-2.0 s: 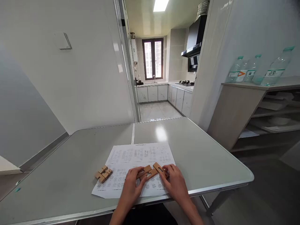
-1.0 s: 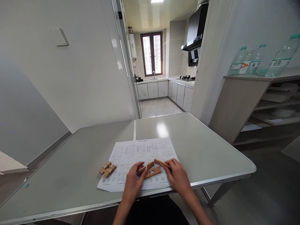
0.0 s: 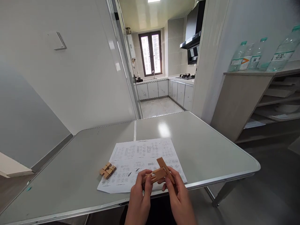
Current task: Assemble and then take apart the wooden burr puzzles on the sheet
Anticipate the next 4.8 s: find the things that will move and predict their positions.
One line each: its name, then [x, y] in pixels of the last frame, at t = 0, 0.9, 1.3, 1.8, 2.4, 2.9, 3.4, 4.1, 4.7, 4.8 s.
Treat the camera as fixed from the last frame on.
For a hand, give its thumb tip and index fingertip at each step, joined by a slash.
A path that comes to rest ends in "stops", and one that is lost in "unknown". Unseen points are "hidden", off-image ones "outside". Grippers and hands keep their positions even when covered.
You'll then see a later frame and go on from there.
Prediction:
dark wooden slotted puzzle piece: [165, 168] [159, 168] [153, 171] stops
right hand: [167, 177]/[164, 168] [163, 183]/[160, 166] [158, 189]/[155, 169] [159, 188]/[154, 169] [159, 189]/[153, 170] stops

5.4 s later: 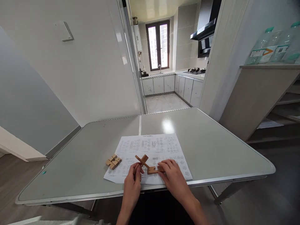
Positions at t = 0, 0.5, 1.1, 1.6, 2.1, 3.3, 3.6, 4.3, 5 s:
dark wooden slotted puzzle piece: [142, 162] [145, 163] hidden hidden hidden hidden hidden hidden [173, 140]
dark wooden notched puzzle piece: [143, 161] [146, 162] [148, 167] [149, 168] [149, 168] [149, 168] [152, 167] [158, 168] [173, 140]
dark wooden notched puzzle piece: [154, 170] [159, 163] [153, 160] [153, 161] [153, 161] [152, 162] [154, 163] [157, 166] [173, 140]
left hand: [141, 166]/[142, 165] [141, 169]/[143, 167] [149, 171]/[151, 164] [151, 172]/[152, 165] [150, 172]/[152, 165] [147, 173]/[149, 171] [149, 174]/[150, 170] [153, 175]/[155, 176] [145, 173]/[146, 172]
right hand: [162, 170]/[156, 166] [165, 166]/[164, 170] [161, 164]/[155, 158] [160, 165]/[156, 161] [161, 164]/[156, 160] [157, 166]/[157, 170] [158, 166]/[158, 171] [163, 172]/[164, 178] [174, 140]/[176, 146]

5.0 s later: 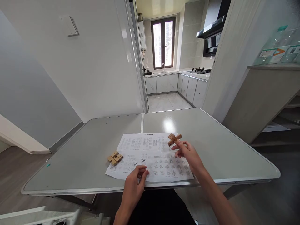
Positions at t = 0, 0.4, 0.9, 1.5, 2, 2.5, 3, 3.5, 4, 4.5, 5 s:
light wooden notched block: [112, 156] [112, 156] [112, 156] [114, 156] [115, 161] [115, 163] [114, 164] stops
light wooden notched block: [115, 158] [115, 158] [115, 158] [115, 159] [117, 162] [117, 163] stops
left hand: [147, 171]/[147, 169] [145, 172]/[147, 171] [141, 173]/[143, 173] [122, 158]/[115, 153] [123, 163]/[118, 155] [123, 165]/[120, 157] stops
right hand: [177, 139]/[178, 145] [175, 135]/[178, 138] [170, 154]/[171, 158] [167, 163]/[169, 169] stops

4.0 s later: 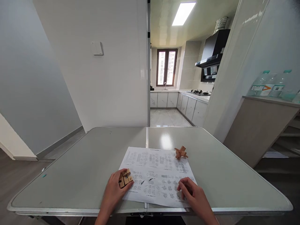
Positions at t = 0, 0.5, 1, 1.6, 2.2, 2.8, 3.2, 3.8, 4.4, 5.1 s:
light wooden notched block: [122, 178] [122, 178] [122, 179] [122, 179] [123, 177] [162, 187] [161, 187] [151, 176] [154, 180] [158, 184]
light wooden notched block: [125, 178] [125, 178] [125, 178] [126, 179] [128, 175] [166, 185] [166, 187] [166, 187] [166, 187] hidden
light wooden notched block: [129, 176] [129, 177] [129, 177] [129, 177] [131, 173] [170, 184] [170, 186] [174, 179] [172, 181] [166, 179]
left hand: [130, 181]/[127, 171] [131, 181]/[127, 171] [131, 181]/[126, 171] [131, 181]/[127, 171] [132, 178]/[126, 165] [171, 194]/[169, 174] [168, 199]/[166, 178] [144, 167]/[154, 169] [152, 170]/[159, 172] [159, 177]/[162, 174]
right hand: [180, 182]/[180, 188] [180, 182]/[180, 188] [179, 183]/[180, 189] [180, 183]/[180, 189] [179, 181]/[180, 188] [172, 188]/[170, 186] [170, 193]/[169, 189] [179, 182]/[174, 181] [180, 182]/[173, 181] [171, 183]/[164, 178]

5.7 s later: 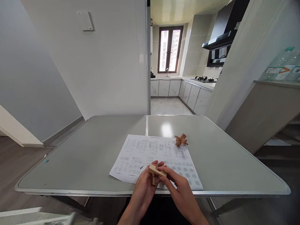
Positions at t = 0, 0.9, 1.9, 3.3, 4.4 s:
light wooden notched block: [153, 178] [157, 173] [161, 176] [150, 172] [161, 184]
light wooden notched block: hidden hidden hidden [161, 182] [166, 191]
light wooden notched block: [158, 171] [157, 175] [161, 171] [150, 169] [160, 182]
left hand: [153, 165]/[158, 161] [162, 185]/[161, 164] [160, 179]/[166, 175] [150, 176]/[148, 168] [159, 196]/[156, 173]
right hand: [162, 176]/[156, 170] [162, 178]/[160, 176] [167, 176]/[166, 171] [163, 190]/[165, 176] [167, 203]/[160, 179]

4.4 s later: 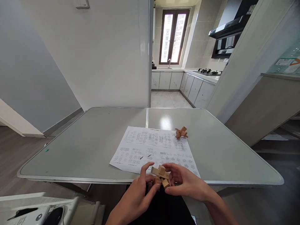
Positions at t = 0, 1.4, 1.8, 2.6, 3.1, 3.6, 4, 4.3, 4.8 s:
light wooden notched block: [160, 174] [158, 175] [158, 176] [160, 185] [161, 185] [160, 179] [159, 176] [160, 180] [185, 147]
light wooden notched block: [165, 181] [163, 180] [164, 181] [165, 183] [164, 184] [160, 177] [160, 174] [162, 181] [185, 147]
light wooden notched block: [159, 173] [160, 170] [159, 171] [159, 178] [160, 179] [158, 174] [157, 173] [158, 180] [185, 147]
left hand: [158, 185]/[155, 164] [156, 168]/[159, 162] [155, 170]/[159, 164] [157, 182]/[158, 173] [167, 216]/[161, 173] [163, 193]/[158, 167] [164, 189]/[156, 164] [163, 194]/[160, 168] [141, 165]/[140, 167]
right hand: [166, 191]/[160, 169] [164, 182]/[157, 170] [166, 181]/[158, 169] [166, 184]/[160, 174] [166, 182]/[157, 176] [167, 169]/[162, 169] [166, 169]/[159, 172] [165, 172]/[161, 181] [190, 145]/[189, 148]

